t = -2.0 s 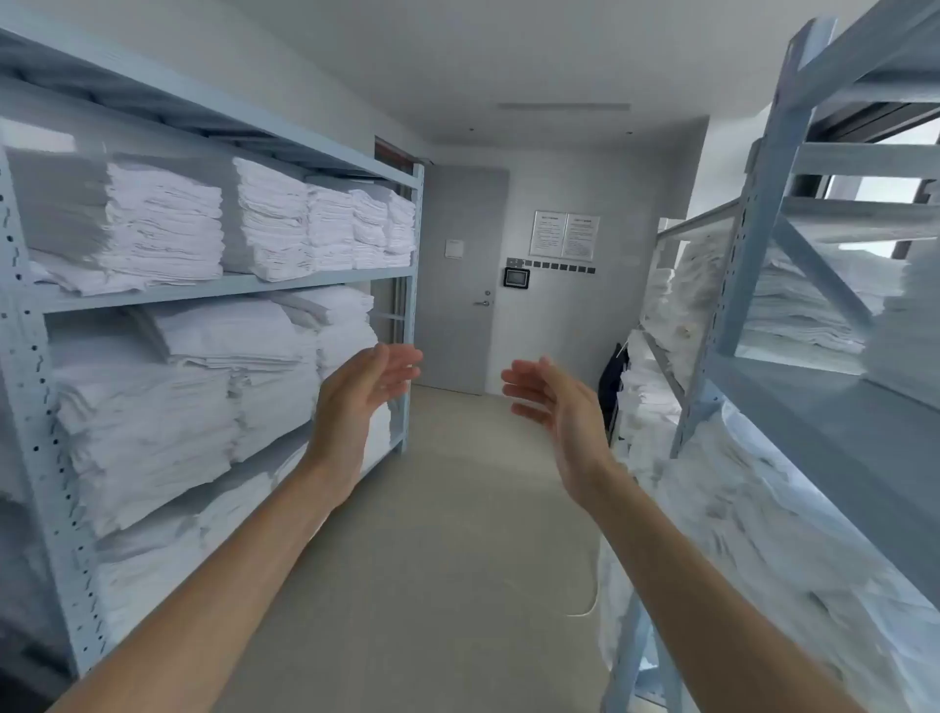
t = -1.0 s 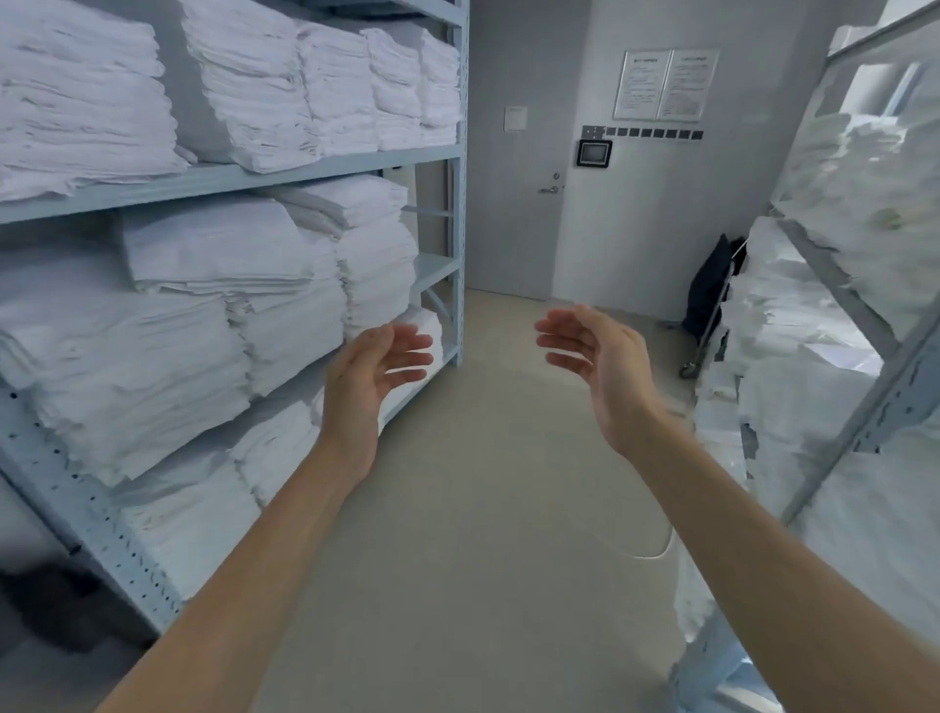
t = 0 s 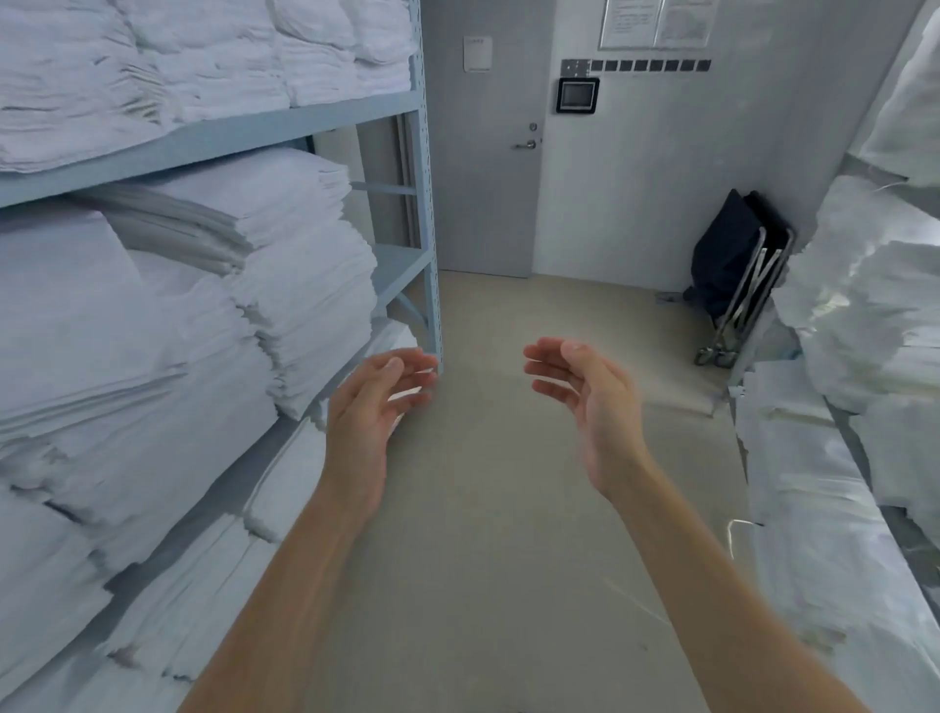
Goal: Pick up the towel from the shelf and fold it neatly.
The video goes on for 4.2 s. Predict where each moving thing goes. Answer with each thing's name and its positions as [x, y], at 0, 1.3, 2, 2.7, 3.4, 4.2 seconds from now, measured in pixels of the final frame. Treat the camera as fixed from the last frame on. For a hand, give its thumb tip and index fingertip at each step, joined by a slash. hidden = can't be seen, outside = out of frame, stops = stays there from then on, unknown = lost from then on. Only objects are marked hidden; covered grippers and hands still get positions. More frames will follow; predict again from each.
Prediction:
white towel: hidden [343, 238] [343, 238] [343, 238] [343, 238] [367, 237]
left hand: [391, 363]/[424, 361] [406, 195]/[413, 194] [388, 185]/[391, 184] [355, 208]/[356, 208] [356, 228]/[356, 230] [351, 232]/[357, 236]
right hand: [564, 352]/[535, 348] [450, 187]/[442, 189] [415, 169]/[408, 171] [378, 190]/[373, 192] [362, 229]/[354, 227] [379, 199]/[367, 203]

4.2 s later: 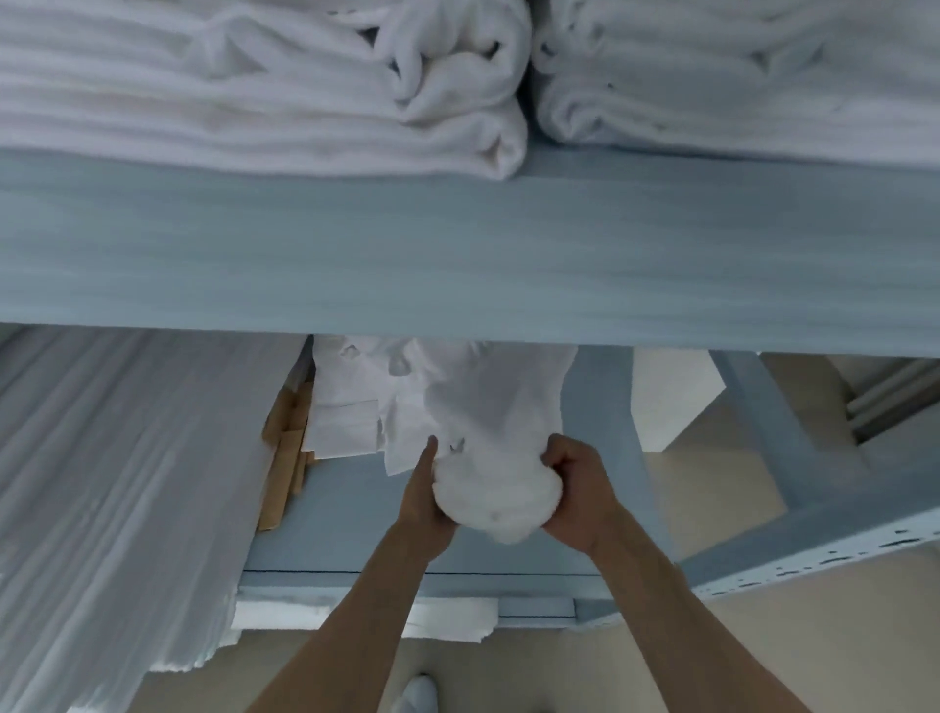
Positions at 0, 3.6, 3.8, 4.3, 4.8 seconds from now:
white towel: [496, 463] outside outside outside outside
left hand: [438, 441]/[469, 448] outside outside outside outside/[482, 690]
right hand: [530, 470]/[501, 441] outside outside outside outside

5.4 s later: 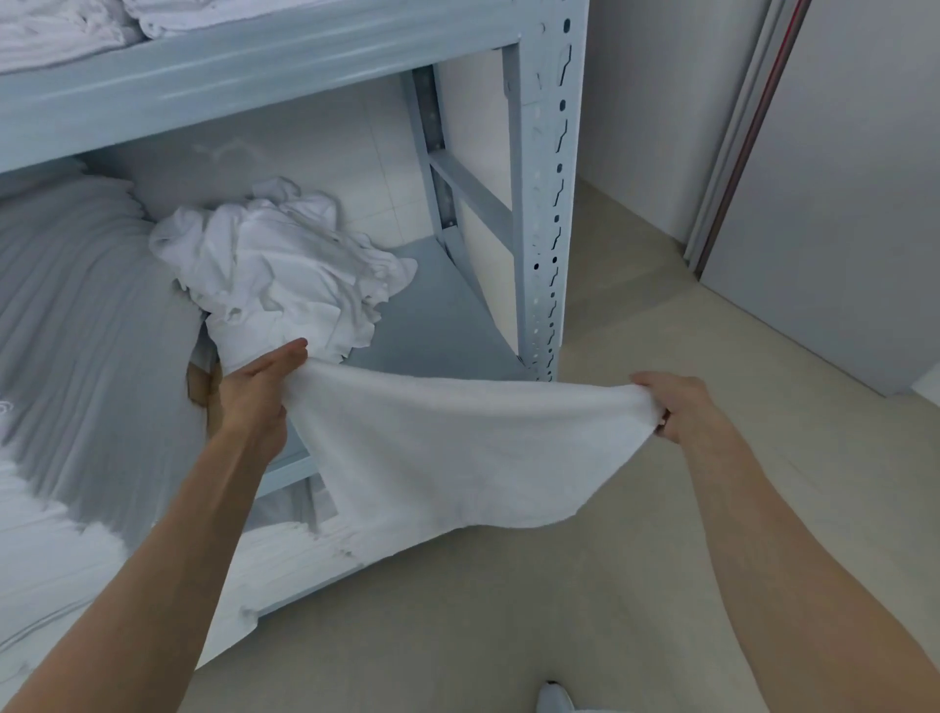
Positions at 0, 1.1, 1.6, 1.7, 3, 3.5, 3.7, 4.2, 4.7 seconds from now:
white towel: [463, 445] [477, 446] [464, 440] [463, 435] [488, 474] [476, 475] [477, 475] [484, 470] [463, 445]
left hand: [308, 351]/[300, 343] [308, 398]/[316, 361] [304, 385]/[284, 383] [297, 375]/[270, 370] [470, 383]/[470, 393] [460, 379]/[471, 377] [460, 372]/[467, 371] [491, 374]/[489, 371] [404, 363]/[434, 341]
right hand: [627, 381]/[639, 385] [637, 354]/[638, 342] [610, 378]/[635, 381] [613, 361]/[632, 369] [465, 381]/[485, 411] [462, 383]/[476, 369] [455, 387]/[475, 374] [466, 368]/[491, 375] [507, 422]/[510, 402]

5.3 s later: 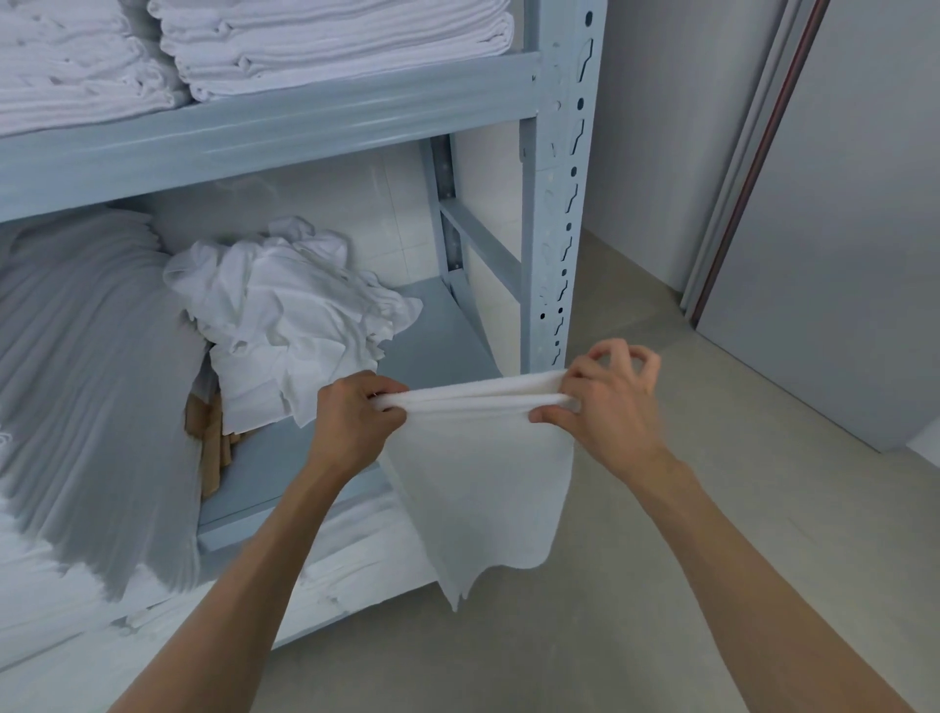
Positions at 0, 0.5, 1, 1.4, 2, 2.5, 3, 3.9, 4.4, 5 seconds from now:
white towel: [477, 478] [450, 500] [435, 471] [457, 424] [452, 523] [442, 498] [448, 450] [459, 451] [448, 416] [427, 445]
left hand: [388, 413]/[408, 397] [417, 407]/[437, 360] [397, 454]/[375, 424] [423, 434]/[423, 425] [430, 403]/[422, 398] [398, 408]/[402, 414] [374, 400]/[378, 374] [392, 432]/[375, 402] [330, 332]/[339, 337] [280, 338]/[342, 353]
right hand: [528, 413]/[570, 407] [433, 439]/[446, 401] [345, 348]/[373, 360] [397, 268]/[404, 257] [490, 444]/[518, 481] [522, 414]/[513, 431] [531, 385]/[552, 346] [526, 411]/[533, 388] [601, 281]/[532, 306] [506, 416]/[472, 408]

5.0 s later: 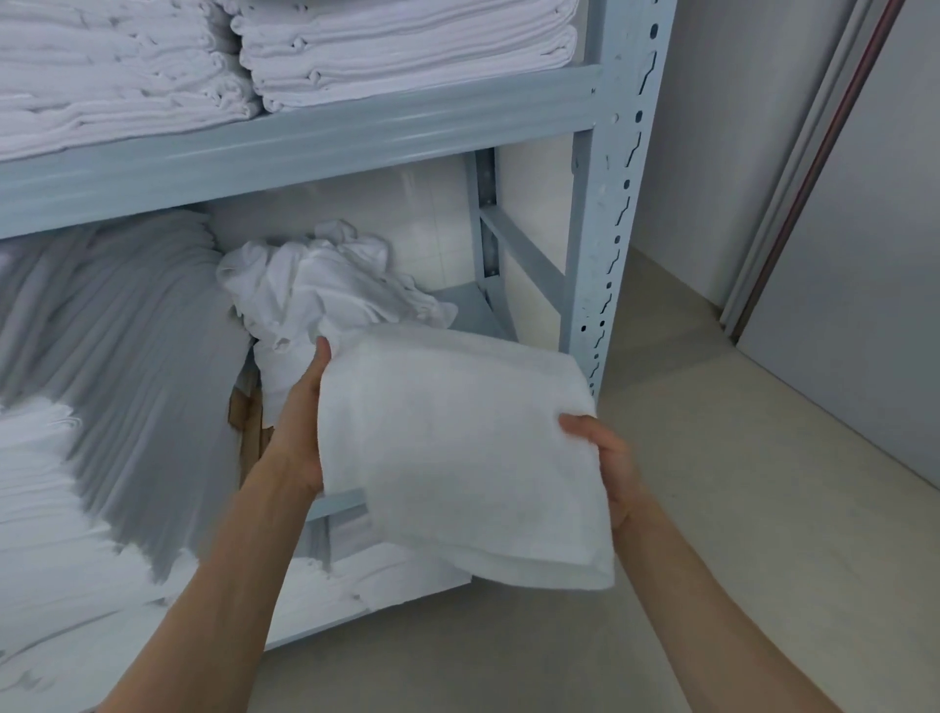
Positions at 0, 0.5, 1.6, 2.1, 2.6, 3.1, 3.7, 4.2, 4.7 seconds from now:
white towel: [470, 456] [488, 460] [483, 425] [459, 433] [476, 402] [483, 407] [467, 406] [475, 407] [475, 407]
left hand: [332, 342]/[389, 358] [425, 436]/[428, 423] [386, 418]/[408, 418] [405, 416]/[406, 419] [430, 388]/[423, 388] [452, 399]/[451, 387] [431, 400]/[427, 393] [335, 403]/[331, 399] [281, 355]/[281, 345]
right hand: [553, 433]/[515, 421] [562, 414]/[540, 416] [569, 406]/[555, 407] [524, 402]/[512, 403] [521, 374]/[526, 378] [515, 390]/[506, 371] [489, 383]/[481, 377] [396, 390]/[387, 378] [351, 356]/[343, 346]

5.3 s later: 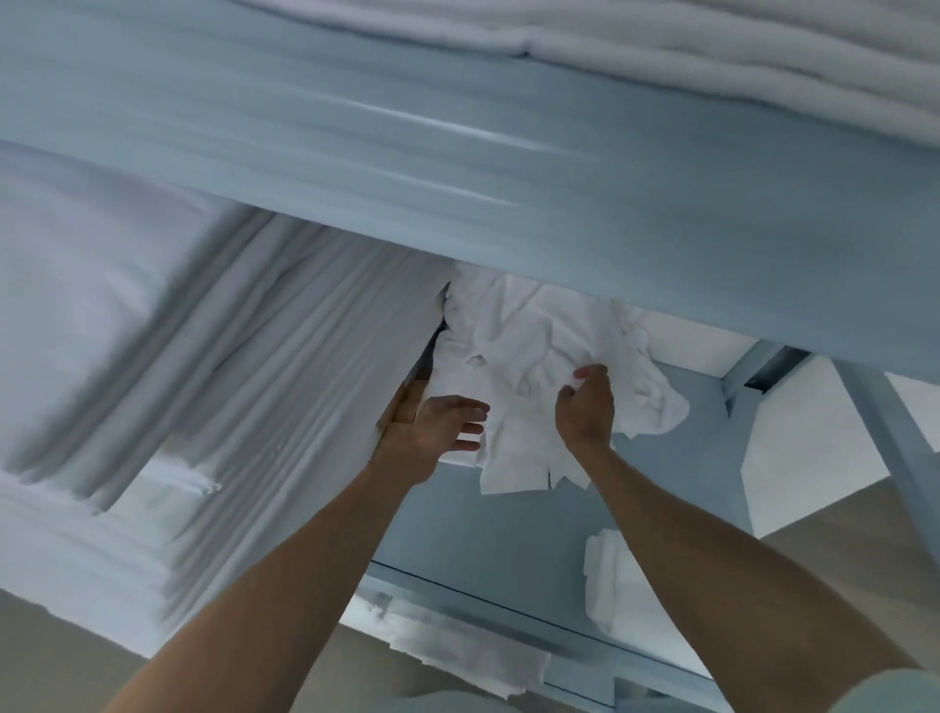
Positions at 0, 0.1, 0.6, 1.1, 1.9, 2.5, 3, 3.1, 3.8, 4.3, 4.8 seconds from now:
white towel: [536, 353] [541, 361] [538, 473] [570, 599] outside outside outside outside outside outside outside
left hand: [481, 416]/[488, 414] [491, 415]/[499, 419] [545, 389]/[578, 417] [603, 534]/[630, 554] outside outside outside outside outside outside outside
right hand: [573, 391]/[579, 377] [583, 373]/[590, 356] [550, 603]/[524, 621] [594, 666]/[643, 569] outside outside outside outside outside outside outside

